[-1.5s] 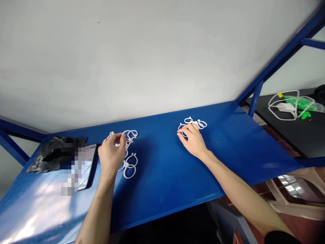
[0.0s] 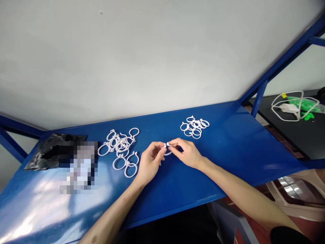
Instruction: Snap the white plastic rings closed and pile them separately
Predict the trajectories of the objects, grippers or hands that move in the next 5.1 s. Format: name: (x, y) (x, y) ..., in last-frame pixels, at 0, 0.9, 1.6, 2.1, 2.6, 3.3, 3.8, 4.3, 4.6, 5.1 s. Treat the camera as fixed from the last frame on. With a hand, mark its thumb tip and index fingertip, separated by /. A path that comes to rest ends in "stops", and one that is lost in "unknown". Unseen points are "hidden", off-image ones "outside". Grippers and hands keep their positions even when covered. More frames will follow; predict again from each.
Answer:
white plastic snap ring: (167, 150) (191, 129) (192, 128) hidden hidden hidden hidden hidden hidden hidden
white plastic snap ring: (131, 171) (131, 171) (148, 157) (154, 160) (166, 149) (171, 150) (168, 154) (176, 143) (197, 127) hidden
white plastic snap ring: (133, 159) hidden (144, 151) (150, 150) (157, 148) hidden hidden hidden (148, 148) (159, 148)
left hand: (166, 148)/(164, 146) (139, 152)/(146, 144) (143, 146)/(143, 147) (155, 149)/(154, 150) (164, 159)/(164, 140) (165, 150)/(165, 143) (164, 146)/(165, 147) (151, 144)/(156, 138) (146, 146)/(149, 142) (154, 146)/(154, 147)
right hand: (170, 148)/(169, 146) (188, 126)/(184, 125) (189, 126)/(185, 123) (158, 165)/(155, 155) (168, 147)/(166, 146) (171, 142)/(170, 141) (169, 148)/(167, 148) (176, 135)/(174, 136) (194, 122)/(192, 121) (177, 138)/(174, 133)

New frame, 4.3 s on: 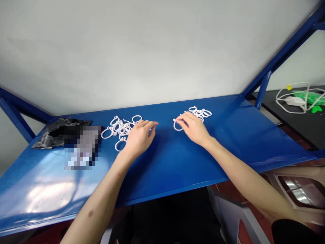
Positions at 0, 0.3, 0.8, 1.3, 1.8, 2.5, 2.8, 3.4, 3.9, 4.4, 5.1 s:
white plastic snap ring: (178, 125) (199, 114) hidden hidden hidden hidden hidden hidden hidden hidden hidden
white plastic snap ring: hidden (150, 135) (161, 134) (168, 128) (169, 130) (170, 137) (171, 140) (200, 113) hidden hidden hidden
white plastic snap ring: (137, 119) (137, 119) (137, 119) (137, 119) (137, 119) (137, 119) (137, 119) (140, 121) (166, 127) (170, 133) (170, 136)
left hand: (153, 128)/(158, 124) (148, 132)/(151, 130) (156, 132)/(156, 133) (159, 127)/(163, 125) (166, 131)/(166, 130) (169, 132)/(167, 134) (166, 136)/(169, 136) (141, 125)/(140, 124) (161, 130)/(163, 128) (165, 131)/(165, 130) (167, 132)/(168, 138)
right hand: (178, 121)/(176, 122) (196, 111)/(195, 111) (179, 123)/(176, 119) (171, 131)/(171, 132) (173, 129)/(171, 129) (171, 133)/(169, 135) (170, 138)/(167, 140) (197, 108)/(195, 110) (186, 115)/(182, 115) (174, 130)/(168, 127) (172, 132)/(168, 133)

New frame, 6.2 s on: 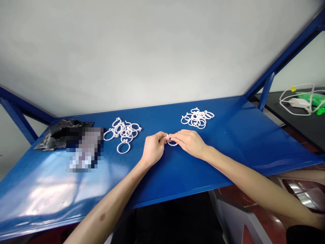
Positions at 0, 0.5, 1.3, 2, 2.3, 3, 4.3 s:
white plastic snap ring: (172, 141) (197, 119) (208, 128) stops
white plastic snap ring: (135, 127) (140, 126) (149, 124) (172, 138) (172, 140) (174, 138) (202, 130)
left hand: (166, 136)/(170, 139) (144, 127)/(144, 122) (151, 125)/(150, 124) (169, 133)/(170, 134) (169, 137)/(172, 138) (169, 133)/(170, 132) (140, 125)/(138, 125)
right hand: (173, 138)/(168, 139) (191, 114)/(188, 115) (203, 117)/(202, 117) (173, 134)/(173, 135) (173, 138)/(172, 140) (173, 134)/(171, 136) (172, 138)/(168, 137)

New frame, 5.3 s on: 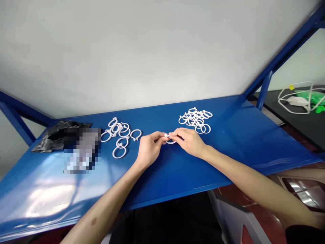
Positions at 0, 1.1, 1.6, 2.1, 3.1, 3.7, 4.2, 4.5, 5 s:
white plastic snap ring: (171, 139) (204, 115) hidden hidden hidden hidden hidden hidden hidden
white plastic snap ring: (136, 135) (147, 132) (169, 138) (168, 136) (171, 140) (171, 139) (200, 117) (203, 117) hidden
white plastic snap ring: (124, 133) (124, 133) (124, 133) (124, 133) (124, 133) (124, 133) (143, 134) (153, 134) (170, 135)
left hand: (167, 136)/(168, 138) (148, 132)/(151, 127) (167, 136)/(167, 131) (166, 132)/(166, 132) (172, 134)/(172, 139) (169, 136)/(172, 138) (131, 129)/(128, 128) (134, 127)/(135, 121) (170, 135)/(169, 130)
right hand: (171, 136)/(171, 138) (199, 113)/(197, 113) (171, 136)/(168, 136) (172, 137)/(171, 140) (171, 136)/(170, 137) (171, 135)/(168, 136) (198, 114)/(196, 115) (202, 114)/(200, 113) (172, 134)/(167, 131)

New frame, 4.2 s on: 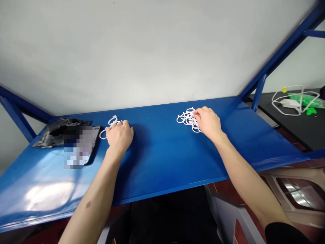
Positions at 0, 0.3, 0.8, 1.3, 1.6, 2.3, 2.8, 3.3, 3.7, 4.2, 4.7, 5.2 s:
white plastic snap ring: (141, 131) (152, 132) (168, 133) (166, 132) (165, 132) (168, 134) (176, 129) (208, 120) (206, 121) stops
white plastic snap ring: (122, 139) (122, 139) (122, 139) (122, 139) (122, 139) (122, 139) (122, 139) (131, 136) (137, 134) (161, 136) (168, 136) (178, 124)
white plastic snap ring: (119, 148) (119, 148) (119, 148) (119, 148) (119, 148) (119, 148) (119, 148) (119, 148) (131, 142) (155, 145) (155, 145) hidden
left hand: (131, 128)/(127, 126) (133, 125)/(134, 120) (167, 133)/(167, 129) (165, 130)/(163, 130) (165, 130)/(163, 134) (165, 132)/(167, 134) (162, 131)/(165, 130) (125, 133)/(130, 132) (136, 129)/(138, 128) (160, 132)/(161, 131) (167, 133)/(167, 134) (162, 133)/(167, 130)
right hand: (195, 114)/(194, 115) (199, 114)/(198, 113) (170, 132)/(165, 130) (170, 130)/(168, 125) (164, 140)/(166, 140) (169, 132)/(167, 133) (177, 123)/(173, 125) (209, 119)/(208, 120) (206, 117)/(206, 117) (165, 139)/(165, 134) (170, 133)/(169, 134) (180, 121)/(177, 122)

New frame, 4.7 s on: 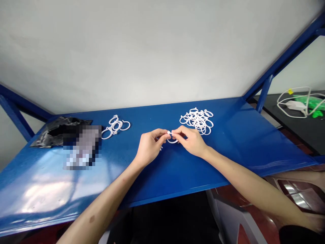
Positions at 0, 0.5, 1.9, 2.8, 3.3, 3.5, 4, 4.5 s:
white plastic snap ring: (172, 138) (183, 126) hidden hidden hidden hidden hidden hidden
white plastic snap ring: (159, 147) hidden (169, 136) (173, 144) (175, 138) (208, 111) (211, 117) hidden
white plastic snap ring: (125, 125) (125, 125) (125, 125) (125, 125) (125, 125) (129, 125) (139, 124) (150, 123)
left hand: (170, 134)/(170, 135) (165, 135)/(170, 131) (163, 136)/(161, 139) (167, 138)/(170, 142) (167, 134)/(167, 132) (144, 121)/(142, 118) (130, 127)/(128, 126) (151, 127)/(151, 127)
right hand: (174, 134)/(173, 135) (184, 122)/(180, 122) (170, 137)/(176, 142) (174, 139)/(170, 139) (177, 131)/(173, 131) (206, 111)/(203, 110) (209, 115)/(209, 115) (196, 113)/(194, 112)

